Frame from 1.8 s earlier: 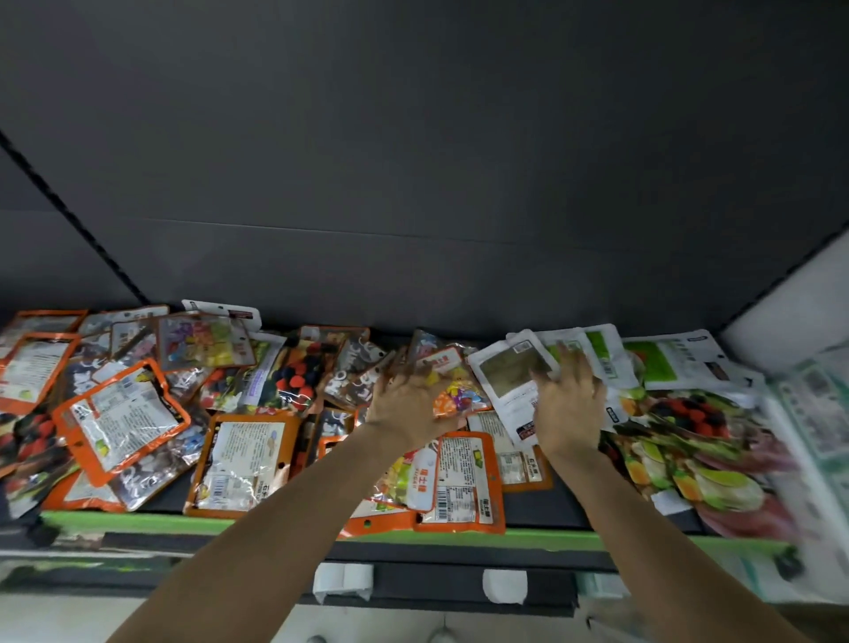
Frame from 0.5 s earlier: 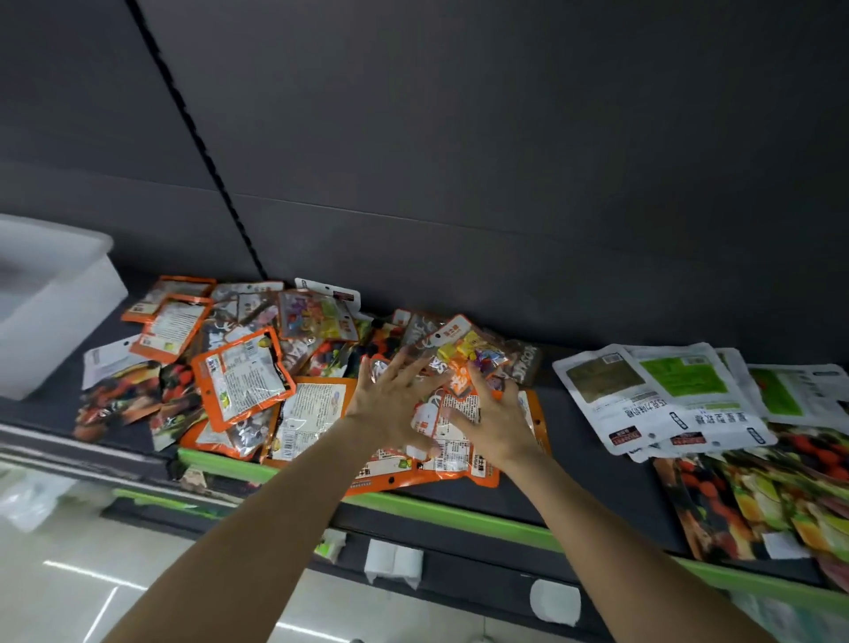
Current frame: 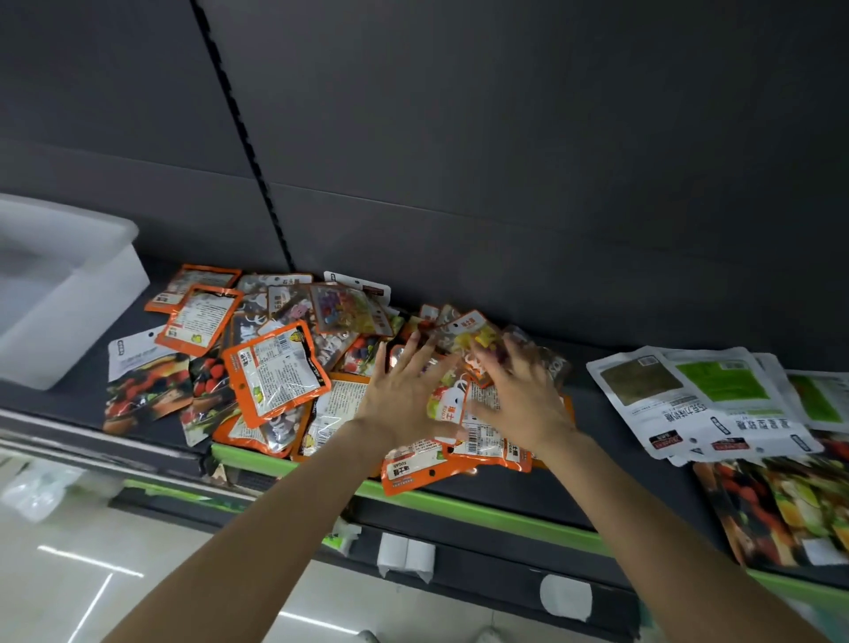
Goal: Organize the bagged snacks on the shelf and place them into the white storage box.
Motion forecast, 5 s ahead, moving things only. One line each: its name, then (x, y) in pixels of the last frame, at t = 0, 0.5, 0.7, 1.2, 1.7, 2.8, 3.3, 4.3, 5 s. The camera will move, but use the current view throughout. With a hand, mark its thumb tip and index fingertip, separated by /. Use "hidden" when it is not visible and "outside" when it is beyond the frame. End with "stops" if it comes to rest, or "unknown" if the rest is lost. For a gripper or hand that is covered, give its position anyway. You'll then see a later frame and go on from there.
dark berry candy pouch with white top: (146, 378) (146, 378) (146, 378) (144, 364) (132, 333) (317, 335) (309, 346) (313, 321) (338, 309)
dark berry candy pouch with white top: (210, 375) (210, 375) (210, 375) (210, 375) (210, 375) (217, 364) (216, 299) (341, 344) (348, 409)
green berry candy pouch with white top: (206, 415) (206, 415) (206, 415) (206, 415) (206, 415) (206, 415) (206, 415) (144, 350) (284, 383)
colorful Mosaic candy bag: (444, 402) (432, 391) stops
left hand: (466, 429)/(457, 343) (360, 441)/(361, 356) (290, 386)/(287, 339) (170, 420)/(172, 352) (125, 343)/(124, 310) (178, 342)/(177, 334) (186, 251)/(191, 225) (140, 300)/(156, 295) (283, 324)/(297, 315)
right hand: (460, 399)/(473, 337) (362, 381)/(370, 323) (309, 378)/(316, 319) (241, 374)/(253, 318) (203, 348)/(231, 326) (285, 360)/(317, 321) (304, 321)/(327, 305) (281, 360)/(304, 327) (330, 369)/(363, 344)

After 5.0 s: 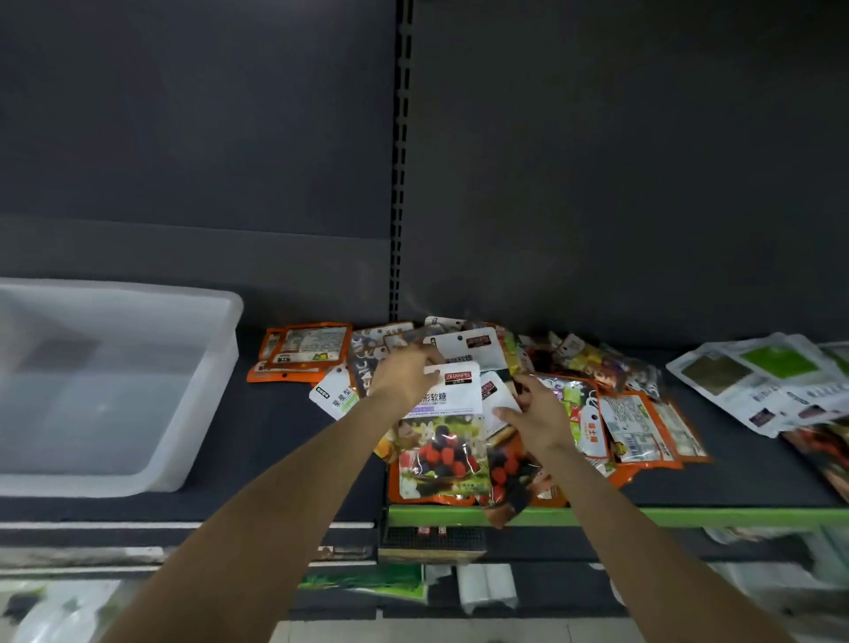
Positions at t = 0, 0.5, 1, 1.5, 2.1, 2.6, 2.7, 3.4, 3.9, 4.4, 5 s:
dark berry candy pouch with white top: (471, 351) (572, 304) (821, 330) (809, 355) stops
dark berry candy pouch with white top: (504, 444) (589, 398) (803, 409) (773, 429) (789, 428) stops
green berry candy pouch with white top: (444, 431) (541, 377) (803, 370) (768, 399) (761, 388) stops
orange-edged snack bag: (432, 412) (432, 412) (432, 412) (432, 412) (432, 412) (432, 412) (432, 412) (381, 414) (343, 429) stops
colorful Mosaic candy bag: (577, 415) hidden hidden hidden (591, 429) (517, 412) (514, 410) (454, 397) (420, 395) (434, 407) (434, 407)
orange-edged snack bag: (637, 428) hidden hidden hidden (653, 428) (646, 438) (650, 437) (671, 435) (632, 436) (664, 420) (672, 425)
orange-edged snack bag: hidden hidden hidden hidden (615, 465) (615, 465) (615, 465) (615, 465) (615, 465) (582, 488) (553, 444)
yellow Mosaic candy bag: (587, 361) (587, 361) (587, 361) (587, 361) (587, 361) (622, 376) (620, 374) (622, 372) (583, 372) (592, 367) (629, 366)
left hand: (436, 374)/(441, 363) (538, 325)/(545, 327) (782, 323)/(794, 328) (774, 367)/(764, 352) (605, 397)/(585, 364) (541, 437)/(515, 365) (538, 435)/(511, 365) (507, 418)/(509, 363) (488, 402)/(482, 358) (586, 472)/(565, 388) (549, 417)/(535, 365)
right hand: (495, 409)/(510, 380) (619, 348)/(611, 347) outside outside (638, 394)/(638, 359) (628, 411)/(638, 410) (620, 411)/(639, 382) (604, 411)/(613, 360) (567, 422)/(568, 369) (596, 404)/(584, 361) (610, 396)/(595, 373)

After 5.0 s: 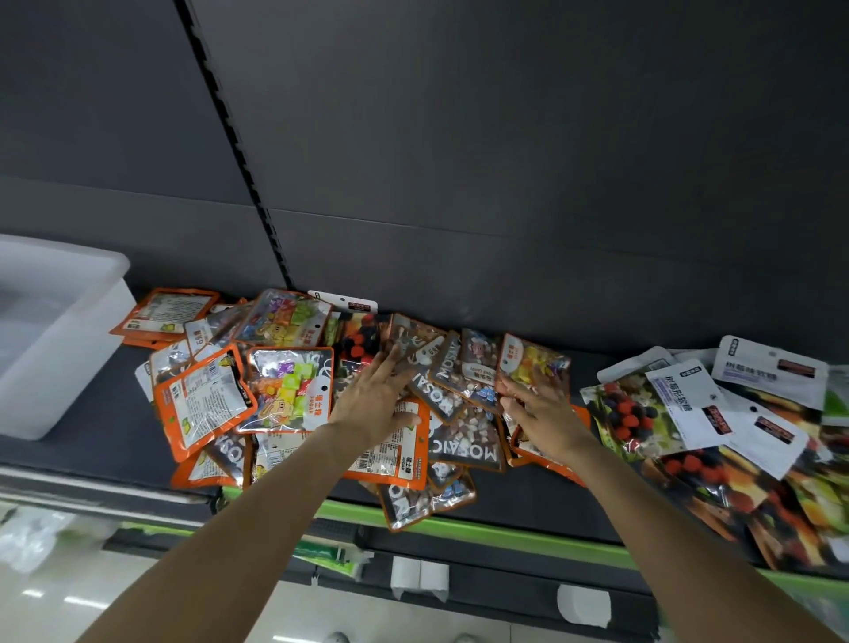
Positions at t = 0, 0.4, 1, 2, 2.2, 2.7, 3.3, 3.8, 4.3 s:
dark berry candy pouch with white top: (356, 341) (356, 341) (356, 341) (356, 341) (356, 341) (385, 347) (650, 371) (723, 405) (726, 396)
orange-edged snack bag: (547, 440) (573, 437) (595, 446) (595, 446) (595, 446) (595, 446) (595, 446) (589, 455) (599, 456)
orange-edged snack bag: (389, 444) (435, 452) (437, 450) (477, 412) (467, 414) stops
left hand: (420, 414)/(419, 355) (469, 427)/(469, 378) (445, 454)/(431, 385) (471, 462)/(439, 380) (405, 459)/(397, 375) (401, 375)/(395, 334) (579, 351)/(587, 345) (604, 462)/(600, 383) (604, 435)/(598, 372)
right hand: (502, 398)/(500, 372) (481, 415)/(487, 370) (466, 423)/(492, 355) (483, 420)/(502, 353) (460, 431)/(467, 376) (463, 451)/(467, 376) (662, 345)/(630, 348) (695, 422)/(677, 371) (651, 406)/(686, 364)

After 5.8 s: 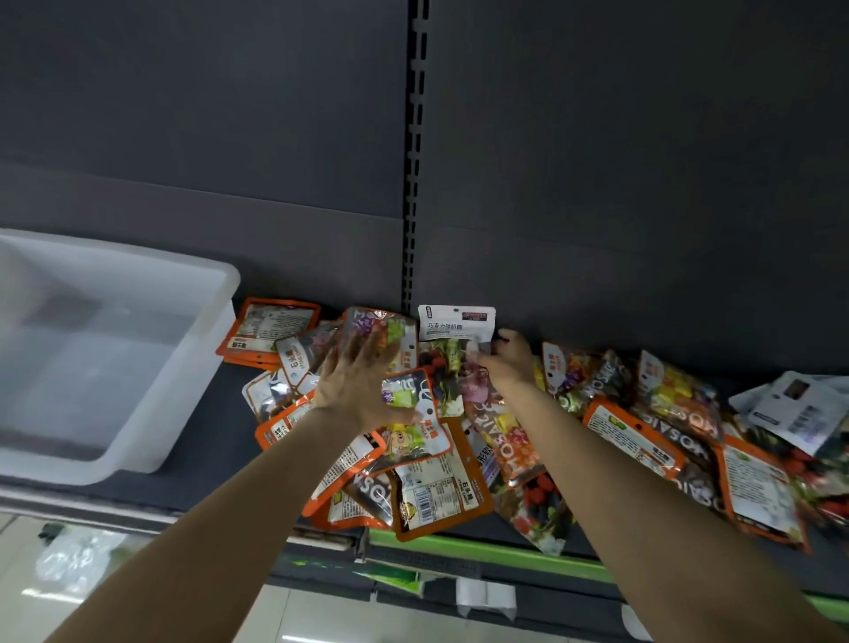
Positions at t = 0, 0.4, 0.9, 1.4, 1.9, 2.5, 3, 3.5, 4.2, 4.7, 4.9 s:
pink candy pouch with white top: (460, 342) (529, 359) (841, 426) (835, 450) (848, 440) (824, 492) stops
white pouch with yellow label: hidden hidden hidden hidden hidden hidden (476, 383) (476, 369) (553, 352) (797, 386) outside
berry pouch with purple back label: (440, 371) (440, 371) (440, 371) (440, 371) (440, 371) (440, 371) (440, 371) (440, 371) (459, 364) (709, 376) (821, 381)
orange-edged snack bag: (318, 451) (289, 449) stops
colorful Mosaic candy bag: (405, 418) (400, 417) (394, 416) (394, 416) (394, 416) (403, 411) (405, 418) (386, 430) (372, 422) stops
orange-edged snack bag: (760, 491) (760, 491) (760, 491) (766, 499) (739, 496) stops
orange-edged snack bag: (633, 441) (633, 441) (633, 441) (633, 441) (633, 441) (607, 458) stops
yellow Mosaic candy bag: (679, 395) (679, 395) (679, 395) (674, 388) (655, 390) (690, 398) stops
left hand: (420, 413)/(395, 329) (472, 389)/(452, 355) (757, 472)/(736, 393) (766, 494)/(728, 399) (741, 487)/(709, 401) (496, 425)/(491, 391) (425, 423)/(397, 346) (408, 376)/(392, 347) (471, 311)/(470, 314) (771, 304)/(763, 305) outside
right hand: (467, 355)/(488, 336) (561, 359)/(558, 346) outside (821, 472)/(820, 421) (843, 479)/outside (565, 427)/(558, 381) (483, 404)/(498, 384) (484, 361)/(483, 354) (605, 346)/(607, 349) outside outside

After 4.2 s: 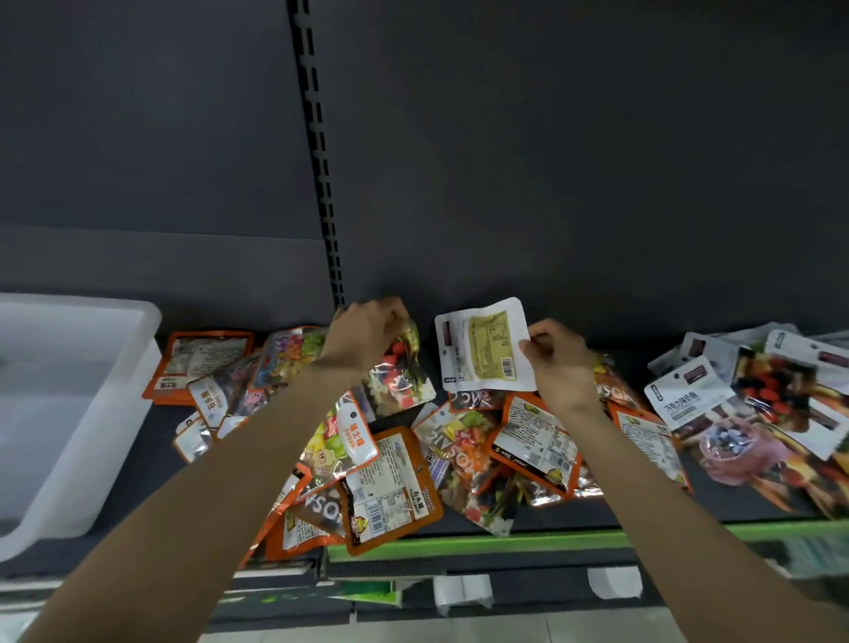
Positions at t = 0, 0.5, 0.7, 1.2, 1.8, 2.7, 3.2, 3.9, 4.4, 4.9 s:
white pouch with yellow label: (484, 347) (680, 348) (772, 357) (796, 372) (788, 365) stops
berry pouch with purple back label: (398, 371) (614, 350) (701, 342) (746, 372) (701, 377) stops
green berry candy pouch with white top: (480, 493) (480, 493) (480, 493) (480, 493) (480, 493) (480, 493) (480, 493) (468, 467) (438, 404) (554, 369)
orange-edged snack bag: (537, 444) (537, 444) (537, 444) (537, 444) (567, 450) (560, 430) (561, 423) (553, 427) (557, 442) (564, 442)
brown-edged snack bag: (387, 491) (387, 491) (387, 491) (387, 491) (387, 491) (399, 499) (399, 499) (405, 493) stops
left hand: (401, 319)/(402, 322) (648, 283)/(644, 284) (740, 270)/(733, 274) (772, 425)/(775, 384) (614, 410)/(601, 388) (430, 463)/(408, 420) (436, 451)/(417, 407) (431, 417)/(424, 416) (427, 352)/(420, 361) (574, 314)/(566, 307)
right hand: (525, 336)/(527, 338) (771, 357)/(767, 353) outside (838, 417)/(829, 376) (681, 407)/(656, 378) (469, 454)/(472, 400) (492, 435)/(480, 392) (497, 440)/(500, 388) (494, 414)/(498, 376) (593, 348)/(584, 351)

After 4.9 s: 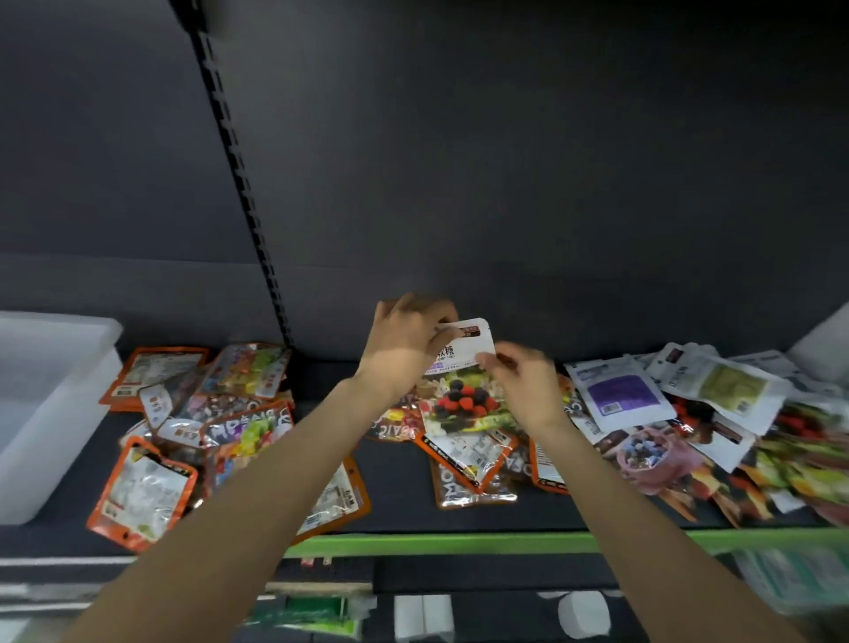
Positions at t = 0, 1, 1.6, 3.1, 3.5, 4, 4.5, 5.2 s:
green berry candy pouch with white top: (464, 378) (665, 389) (665, 389) (665, 389) hidden hidden hidden hidden
colorful Mosaic candy bag: (248, 440) (248, 440) (248, 440) (248, 440) (268, 439) (301, 425) hidden hidden
orange-edged snack bag: (558, 456) (558, 456) (507, 462) (533, 461) stops
orange-edged snack bag: (467, 451) (467, 451) (431, 450) (365, 424) (363, 417) (364, 416) (357, 432) (383, 419)
colorful Mosaic candy bag: (245, 371) (245, 371) (245, 371) (245, 371) (245, 371) (245, 371) (291, 377) (330, 377)
brown Mosaic candy bag: hidden hidden hidden hidden (246, 494) (253, 470) (260, 476) (254, 463)
left hand: (454, 322)/(451, 317) (576, 453)/(529, 392) (434, 449)/(428, 402) (359, 439)/(357, 401) (235, 504)/(237, 413) (222, 468)/(222, 409) (273, 430)/(283, 390) (212, 452)/(208, 393)
right hand: (479, 353)/(477, 357) (618, 443)/(608, 383) (470, 443)/(468, 392) (415, 403)/(418, 372) (282, 477)/(281, 420) (288, 448)/(301, 413) (328, 419)/(342, 385) (288, 420)/(292, 385)

